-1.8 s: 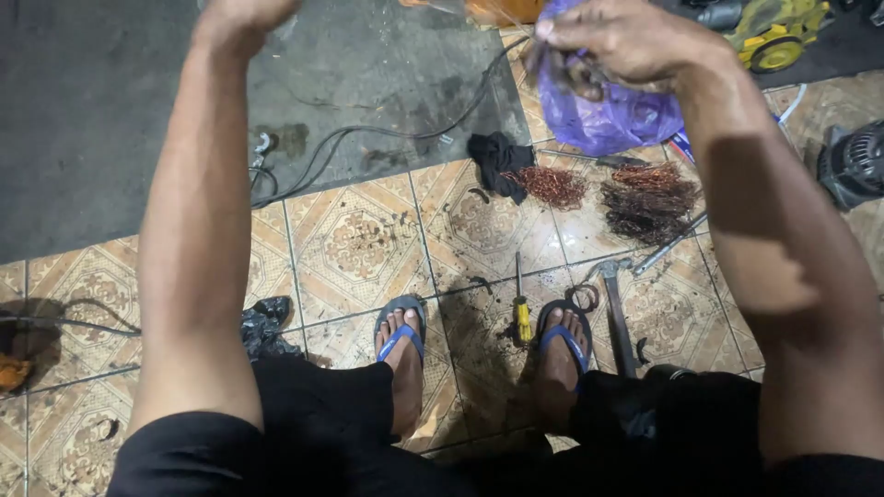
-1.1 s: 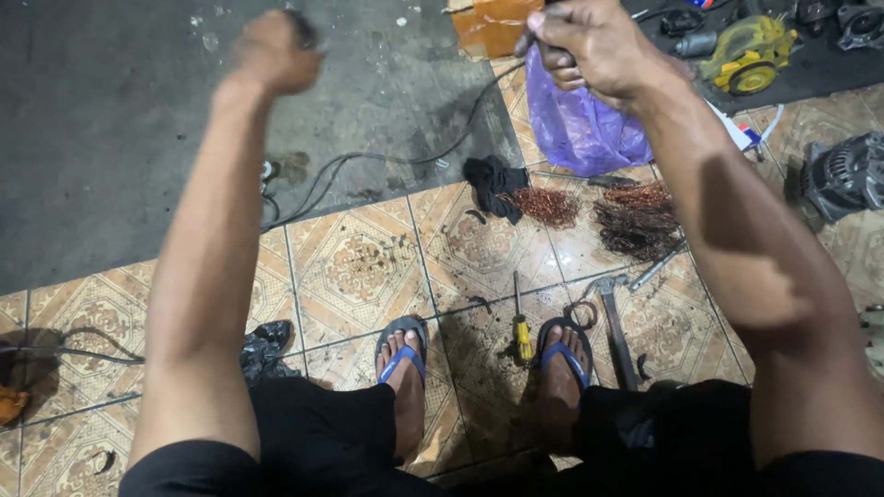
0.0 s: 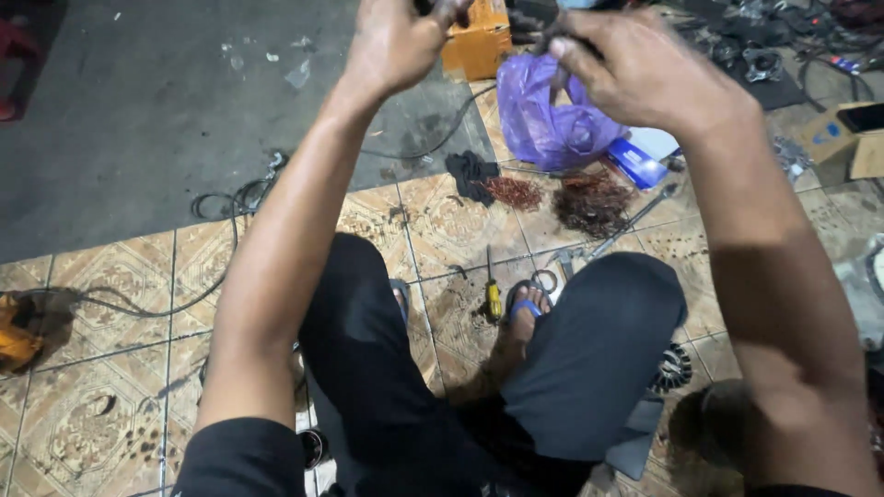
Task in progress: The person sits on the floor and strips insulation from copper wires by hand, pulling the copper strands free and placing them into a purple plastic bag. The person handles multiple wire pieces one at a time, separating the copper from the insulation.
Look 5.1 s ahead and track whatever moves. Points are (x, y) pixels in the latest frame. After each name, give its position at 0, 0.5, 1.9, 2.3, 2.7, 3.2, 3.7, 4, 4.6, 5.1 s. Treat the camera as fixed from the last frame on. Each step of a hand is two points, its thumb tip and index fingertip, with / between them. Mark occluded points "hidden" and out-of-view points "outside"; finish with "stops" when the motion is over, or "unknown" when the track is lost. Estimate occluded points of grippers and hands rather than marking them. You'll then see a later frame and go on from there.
bundle of copper wire strands: (477, 23) (445, 53) (481, 175) (480, 167) (460, 166) (470, 160) (474, 181) (472, 181) (435, 177) (408, 169)
left hand: outside (424, 33)/(428, 50) (473, 177)/(476, 193) (478, 171)/(484, 182) (456, 166)/(470, 171) (470, 169)/(483, 169) (472, 192)/(478, 207) (470, 192)/(475, 210) (424, 156)/(424, 159) (392, 153)/(417, 149)
right hand: (551, 59)/(554, 40) (553, 128)/(528, 108) (520, 136)/(523, 142) (531, 114)/(538, 119) (466, 155)/(468, 130) (480, 128)/(476, 120) (481, 159)/(484, 132) (489, 142)/(502, 141) (451, 170)/(454, 160) (427, 200)/(425, 174)

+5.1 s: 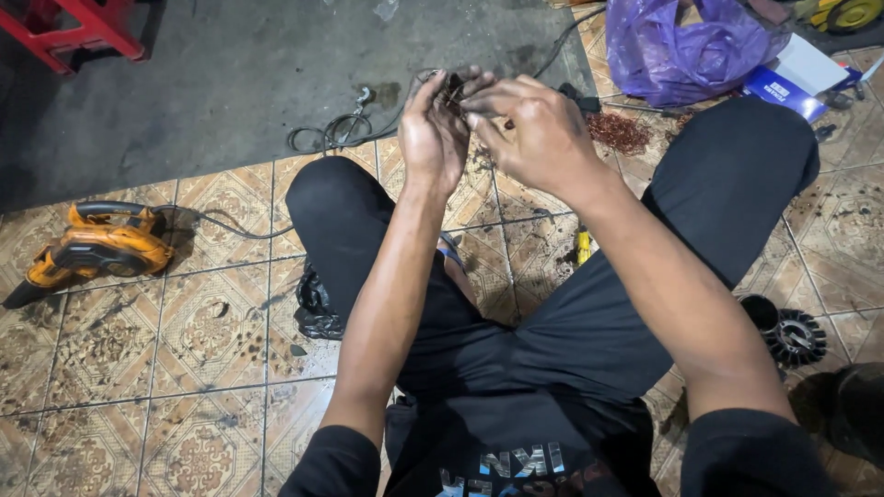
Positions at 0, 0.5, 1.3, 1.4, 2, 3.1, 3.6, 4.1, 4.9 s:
bundle of copper wire strands: (453, 94) (455, 115) (459, 91) (454, 84) (473, 117) (550, 121) (474, 101) (477, 94) (446, 82)
left hand: (436, 77)/(463, 71) (409, 63)/(422, 113) (422, 44)/(452, 23) (423, 48)/(446, 37) (490, 99)/(512, 115) (543, 107)/(523, 166) (433, 79)/(486, 102) (447, 68)/(505, 48) (416, 61)/(434, 58)
right hand: (473, 126)/(471, 99) (479, 129)/(484, 114) (515, 141)/(516, 131) (507, 153)/(511, 155) (534, 141)/(543, 119) (553, 116)/(556, 101) (571, 112)/(568, 100) (570, 105)/(562, 113) (518, 155)/(508, 133)

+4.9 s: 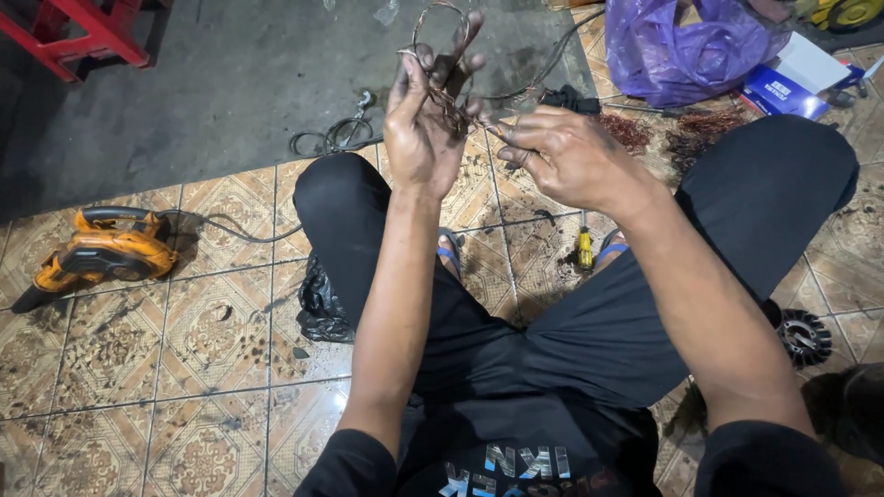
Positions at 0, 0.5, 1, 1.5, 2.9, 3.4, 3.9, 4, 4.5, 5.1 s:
bundle of copper wire strands: (442, 86) (445, 88) (448, 103) (446, 106) (436, 129) (436, 133) (441, 129) (444, 113) (443, 97) (447, 95)
left hand: (412, 65)/(429, 62) (438, 70)/(456, 54) (442, 76)/(446, 72) (411, 56)/(454, 76) (392, 58)/(408, 121) (389, 58)/(408, 118) (397, 54)/(419, 110) (395, 53)/(449, 75) (421, 55)/(456, 112) (443, 66)/(460, 127)
right hand: (515, 157)/(505, 135) (509, 160)/(508, 137) (487, 153)/(493, 151) (480, 160)/(508, 186) (476, 159)/(479, 199) (471, 158)/(486, 187) (476, 157)/(488, 187) (484, 148)/(488, 181) (458, 176)/(463, 123) (524, 166)/(533, 129)

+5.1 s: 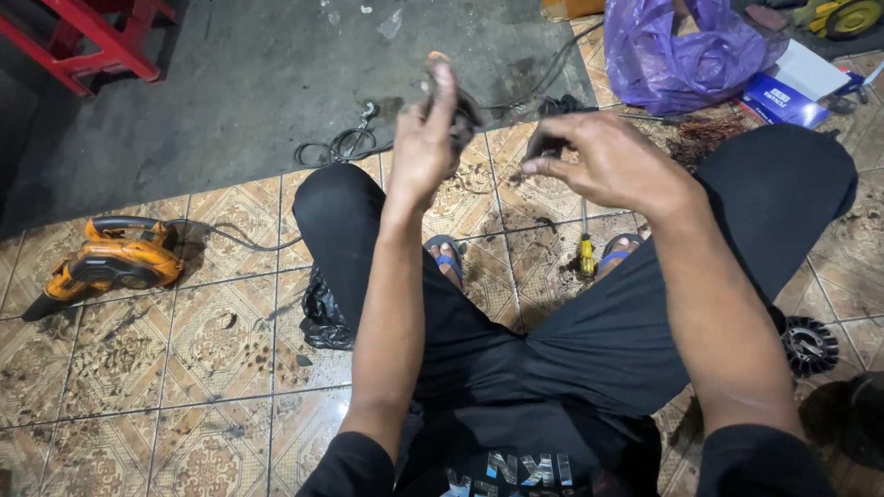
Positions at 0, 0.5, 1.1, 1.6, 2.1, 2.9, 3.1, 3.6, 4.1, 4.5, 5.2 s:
bundle of copper wire strands: (450, 105) (521, 139) (520, 148) (529, 131) (541, 115) (525, 105) (503, 101) (431, 100) (452, 110) (458, 114) (376, 103)
left hand: (446, 78)/(463, 136) (528, 123)/(536, 179) (536, 137)/(560, 174) (516, 106)/(507, 168) (547, 122)/(545, 159) (519, 110)/(524, 124) (500, 103)/(520, 105) (421, 102)/(452, 95) (420, 90)/(465, 79) (429, 86)/(482, 96) (341, 84)/(390, 124)
right hand: (526, 173)/(535, 138) (529, 145)/(543, 100) (537, 134)/(530, 106) (548, 132)/(543, 84) (555, 114)/(561, 96) (572, 96)/(574, 121) (557, 110)/(551, 126) (546, 109)/(553, 128) (508, 144)/(507, 152) (482, 160)/(500, 183) (492, 190)/(468, 170)

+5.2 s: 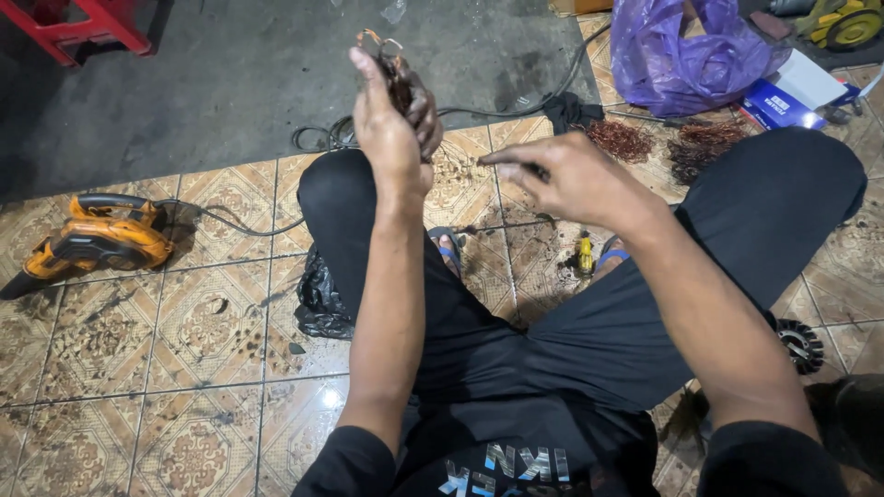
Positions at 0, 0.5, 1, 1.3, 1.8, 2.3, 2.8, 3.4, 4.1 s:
bundle of copper wire strands: (394, 83) (378, 107) (400, 84) (477, 106) (508, 142) (467, 111) (418, 115) (402, 110) (389, 103)
left hand: (359, 61)/(406, 106) (324, 82)/(386, 116) (360, 52)/(409, 106) (497, 87)/(485, 144) (533, 107)/(500, 160) (466, 71)/(495, 121) (369, 67)/(416, 108) (349, 68)/(398, 111) (365, 62)/(406, 106)
right hand: (504, 179)/(480, 158) (492, 199)/(470, 186) (493, 184)/(496, 169) (503, 196)/(514, 170) (504, 199)/(523, 131) (514, 166)/(514, 124) (474, 190)/(476, 166) (476, 164)/(469, 142) (474, 170)/(467, 148)

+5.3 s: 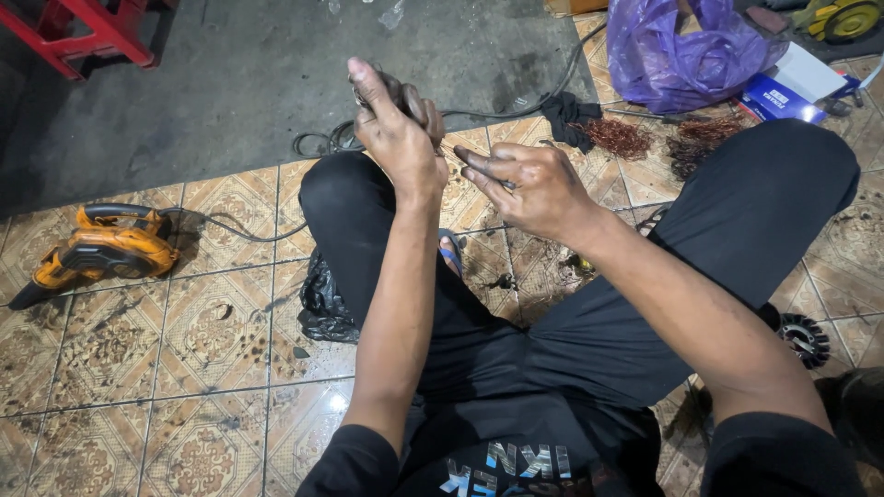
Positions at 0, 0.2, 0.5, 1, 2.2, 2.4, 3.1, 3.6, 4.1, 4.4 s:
bundle of copper wire strands: (392, 105) (389, 102) (360, 100) (461, 128) (510, 111) (479, 110) (454, 103) (356, 112) (365, 121) (359, 119)
left hand: (358, 69)/(404, 118) (346, 71)/(395, 114) (313, 67)/(368, 108) (463, 76)/(475, 137) (527, 88)/(512, 145) (463, 63)/(472, 119) (477, 69)/(476, 74) (326, 84)/(366, 108) (338, 82)/(373, 119) (323, 88)/(361, 121)
right hand: (469, 176)/(466, 157) (470, 176)/(461, 149) (519, 172)/(524, 152) (537, 150)/(541, 138) (538, 89)/(563, 84) (562, 79)/(536, 73) (498, 154)/(475, 121) (514, 209)/(517, 135) (454, 192)/(470, 140) (511, 189)/(521, 112)

